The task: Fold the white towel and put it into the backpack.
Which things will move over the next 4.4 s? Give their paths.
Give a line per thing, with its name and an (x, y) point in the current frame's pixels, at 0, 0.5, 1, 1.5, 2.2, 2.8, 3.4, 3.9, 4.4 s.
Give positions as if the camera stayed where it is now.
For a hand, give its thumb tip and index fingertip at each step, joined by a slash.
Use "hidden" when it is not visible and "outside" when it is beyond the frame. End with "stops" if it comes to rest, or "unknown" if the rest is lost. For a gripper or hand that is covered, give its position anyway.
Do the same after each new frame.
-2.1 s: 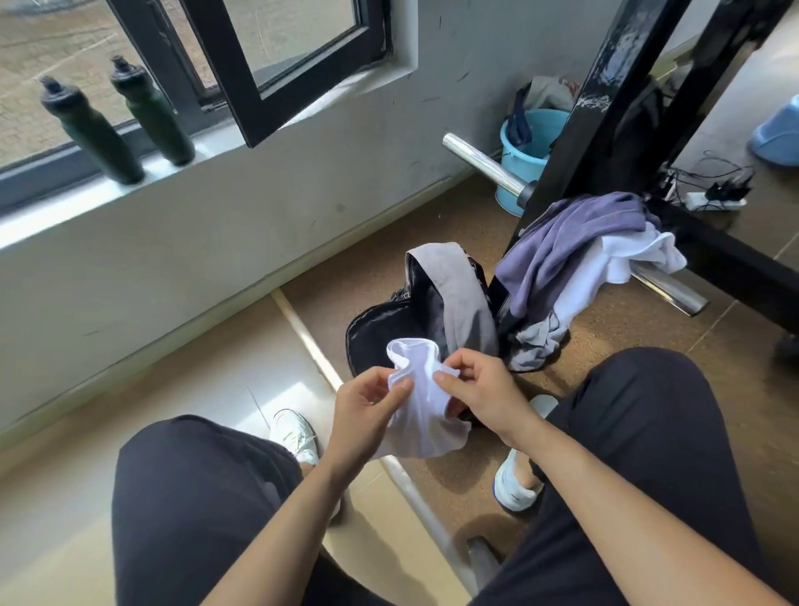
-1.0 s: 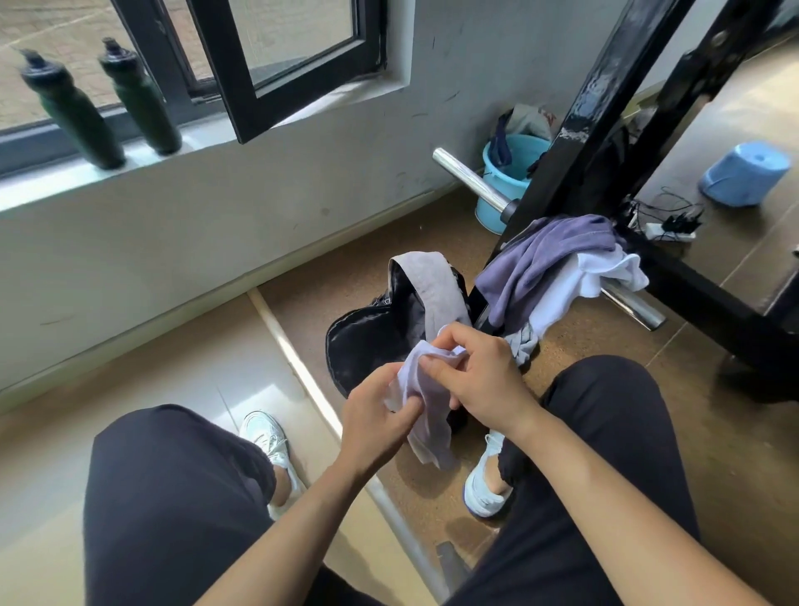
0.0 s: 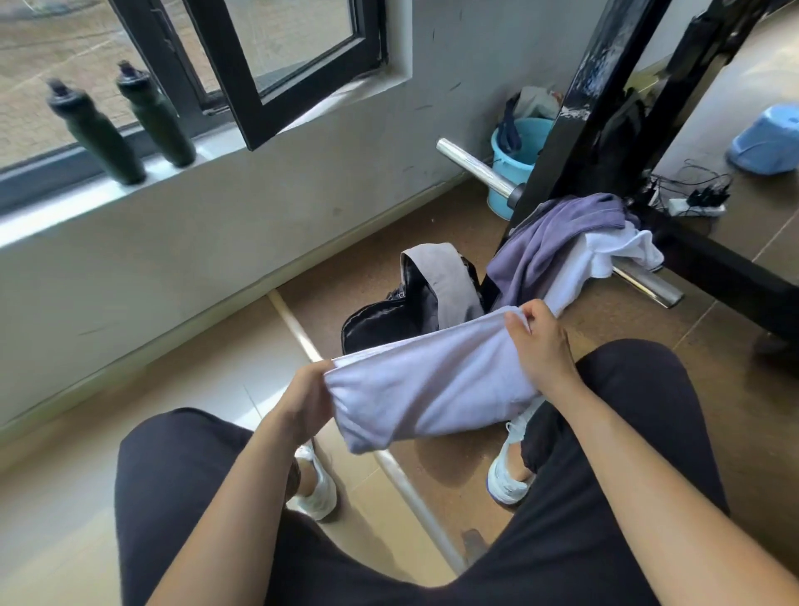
white towel: (431, 381) (432, 375) (438, 367) (433, 383) (436, 392) (419, 363) (433, 376) (448, 362) (432, 381)
left hand: (343, 371)/(360, 375) (338, 380)/(347, 385) (355, 354)/(360, 358) (356, 343)/(357, 375) (403, 377)/(424, 357) (413, 382)/(405, 365) (425, 385)/(423, 344) (442, 402)/(455, 393) (448, 389)/(416, 352)
right hand: (511, 314)/(518, 325) (508, 309)/(515, 319) (519, 310)/(522, 323) (492, 324)/(502, 344) (430, 367)/(436, 354) (438, 358)/(443, 317) (434, 369)/(419, 366) (463, 339)/(450, 346) (437, 353)/(435, 347)

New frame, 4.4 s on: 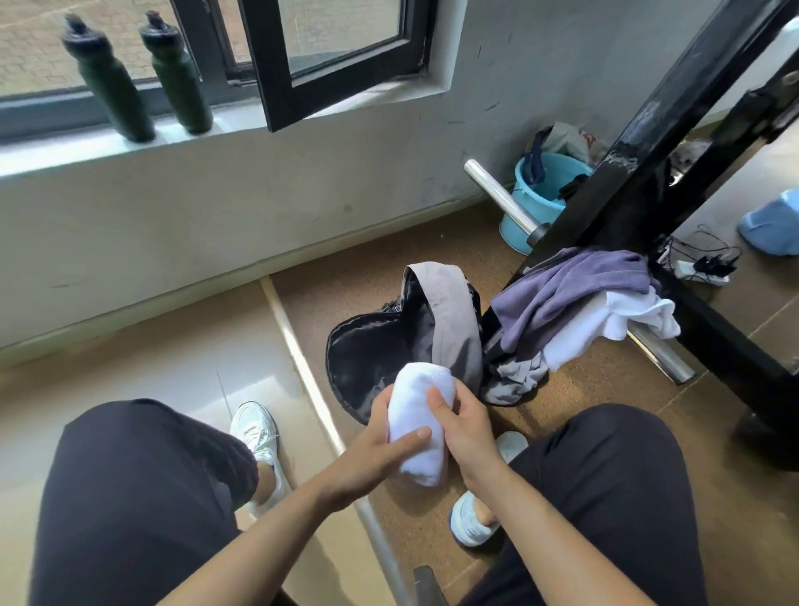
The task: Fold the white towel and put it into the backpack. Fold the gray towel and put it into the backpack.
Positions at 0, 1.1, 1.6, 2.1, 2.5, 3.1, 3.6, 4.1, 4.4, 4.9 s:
white towel: (419, 419) (405, 358) (426, 375) (408, 385) (416, 377) (404, 358) stops
gray towel: (516, 379) (516, 379) (516, 379) (516, 379) (516, 379) (516, 379) (516, 379) (504, 367) (497, 376) (474, 401)
black and gray backpack: (407, 335) (417, 322) (424, 314) (420, 320) (423, 316) (415, 332) (400, 334) (400, 336) (403, 335) (412, 339)
left hand: (436, 433)/(408, 381) (419, 344)/(409, 327) (433, 370)/(423, 352) (410, 371)/(396, 358) (416, 357)/(417, 361) (450, 348)/(441, 354) (431, 346)/(423, 356) (442, 343)/(432, 352) (434, 350)/(427, 356) (448, 407)/(455, 368)
right hand: (430, 387)/(428, 380) (454, 365)/(459, 356) (468, 381)/(472, 368) (458, 369)/(465, 353) (441, 379)/(436, 358) (484, 399)/(481, 403) (483, 413)/(488, 406) (498, 396)/(503, 393) (505, 399)/(508, 390) (509, 382)/(510, 372)

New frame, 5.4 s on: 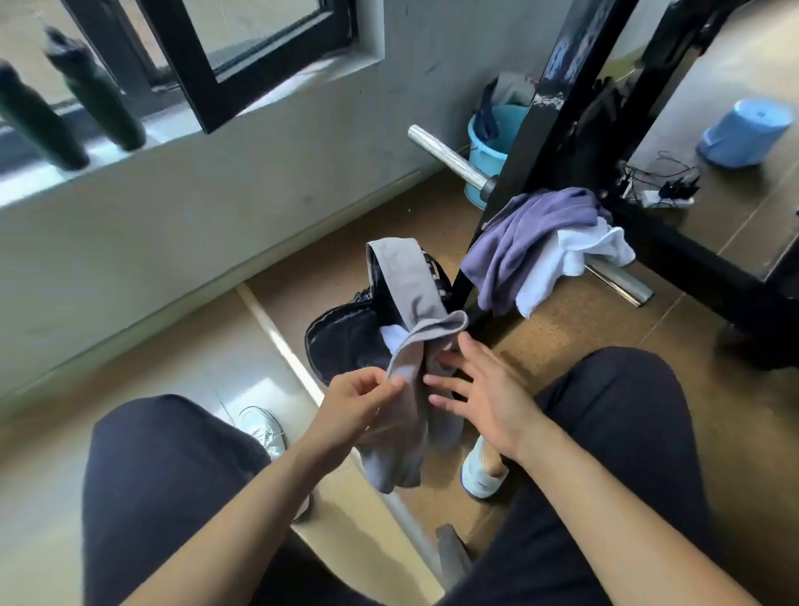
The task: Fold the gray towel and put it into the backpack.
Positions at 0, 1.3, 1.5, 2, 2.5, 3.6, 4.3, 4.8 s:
gray towel: (409, 402) (331, 439) (340, 440) (363, 406) (386, 386) (363, 466) (408, 393) (444, 379)
left hand: (408, 379)/(393, 402) (349, 377)/(345, 390) (345, 371)/(344, 383) (291, 401)/(273, 402) (273, 365)/(275, 387) (363, 379)/(383, 403) (385, 432)/(383, 431) (390, 432)/(378, 395)
right hand: (454, 340)/(443, 340) (370, 444)/(389, 395) (368, 419)/(376, 363) (459, 332)/(472, 354) (460, 322)/(463, 340) (360, 429)/(377, 402) (434, 367)/(429, 327) (453, 343)/(449, 319)

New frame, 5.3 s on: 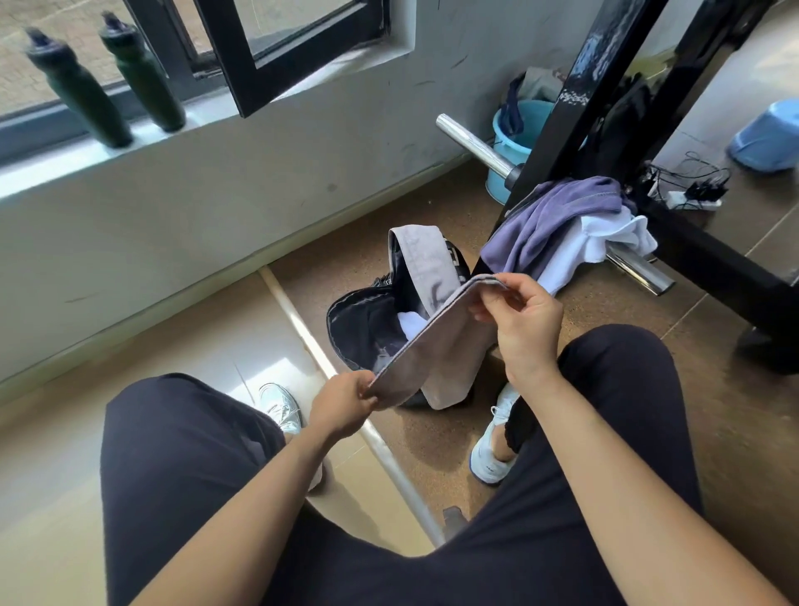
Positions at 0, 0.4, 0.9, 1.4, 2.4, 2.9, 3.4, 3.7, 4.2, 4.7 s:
gray towel: (443, 347) (408, 341) (406, 362) (401, 381) (423, 402) (423, 384) (438, 359) (438, 362) (447, 364) (458, 363)
left hand: (371, 400)/(377, 397) (307, 325)/(318, 318) (324, 320)/(327, 344) (400, 365)/(400, 382) (410, 391)/(414, 374) (399, 396)/(418, 368) (421, 389)/(413, 378) (398, 373)/(407, 372) (410, 403)/(418, 386) (415, 390)/(418, 374)
right hand: (485, 285)/(485, 283) (505, 296)/(505, 305) (481, 310)/(490, 333) (405, 370)/(415, 384) (414, 362)/(429, 366) (426, 349)/(439, 350) (451, 325)/(451, 323) (457, 330)/(456, 328) (476, 333)/(469, 333) (502, 333)/(496, 327)

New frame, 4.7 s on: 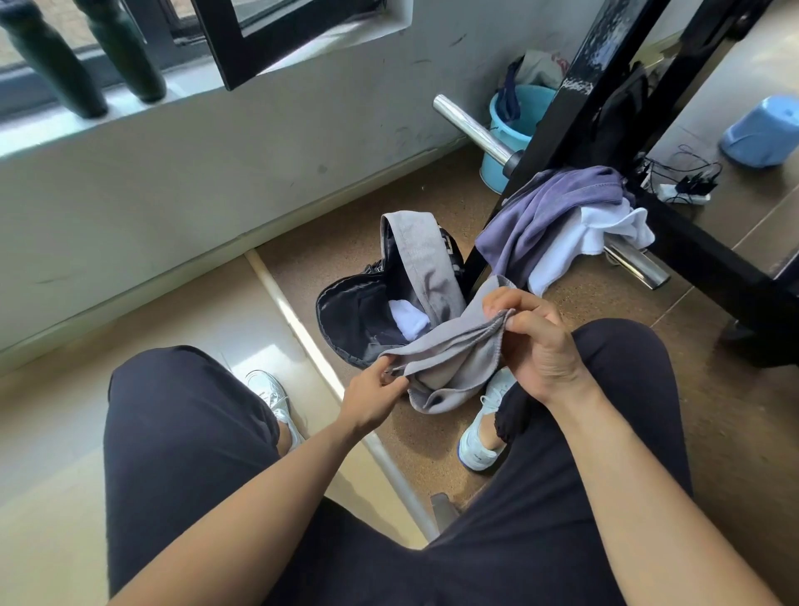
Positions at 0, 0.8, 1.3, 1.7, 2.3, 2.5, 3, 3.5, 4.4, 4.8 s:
gray towel: (452, 355) (445, 350) (427, 335) (411, 351) (408, 350) (406, 345) (401, 337) (398, 362) (412, 344) (400, 351)
left hand: (407, 381)/(410, 365) (376, 388)/(387, 388) (338, 369)/(341, 379) (313, 337)/(324, 352) (327, 318)/(328, 314) (309, 311)/(304, 299) (326, 321)/(329, 297) (373, 373)/(364, 305) (349, 327)/(352, 313) (386, 339)/(389, 329)
right hand: (500, 325)/(495, 320) (512, 317)/(505, 314) (514, 295)/(509, 287) (507, 293)/(505, 299) (502, 301)/(499, 310) (503, 298)/(510, 304) (488, 313)/(480, 304) (427, 361)/(435, 302) (427, 337)/(422, 297) (412, 343)/(439, 301)

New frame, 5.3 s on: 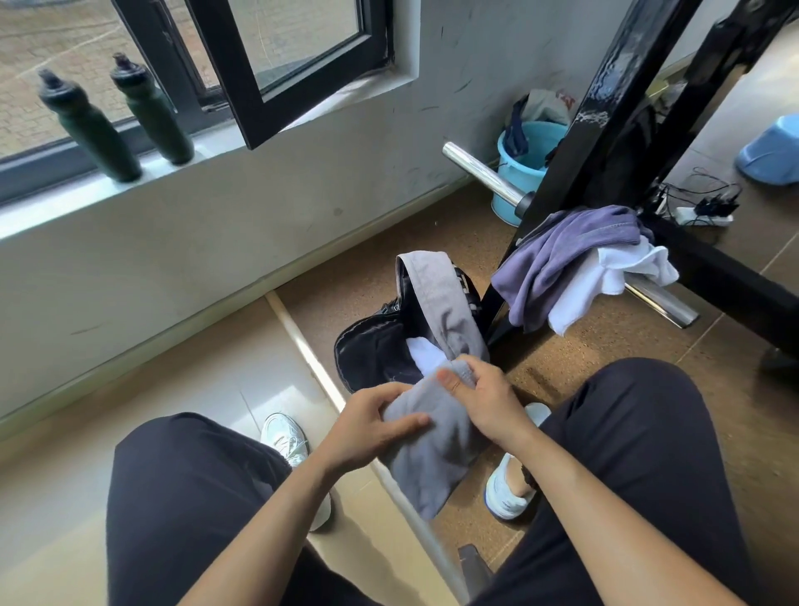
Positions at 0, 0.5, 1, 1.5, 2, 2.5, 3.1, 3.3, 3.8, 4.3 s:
gray towel: (434, 437) (434, 406) (415, 390) (413, 383) (409, 429) (397, 422) (400, 347) (420, 337) (431, 345) (426, 331)
black and gray backpack: (409, 325) (409, 325) (409, 325) (409, 325) (409, 325) (409, 325) (409, 313) (414, 303) stops
left hand: (432, 414)/(426, 401) (387, 358)/(404, 378) (391, 378)/(392, 362) (370, 391)/(379, 358) (397, 422)/(398, 404) (408, 427)/(402, 416) (406, 350)/(412, 334) (429, 344)/(427, 324) (441, 340)/(420, 332) (428, 354)/(427, 355)
right hand: (436, 370)/(454, 388) (475, 344)/(462, 365) (437, 393)/(438, 356) (453, 381)/(440, 346) (472, 416)/(445, 424) (457, 392)/(429, 390) (453, 349)/(450, 332) (456, 336)/(459, 322) stops

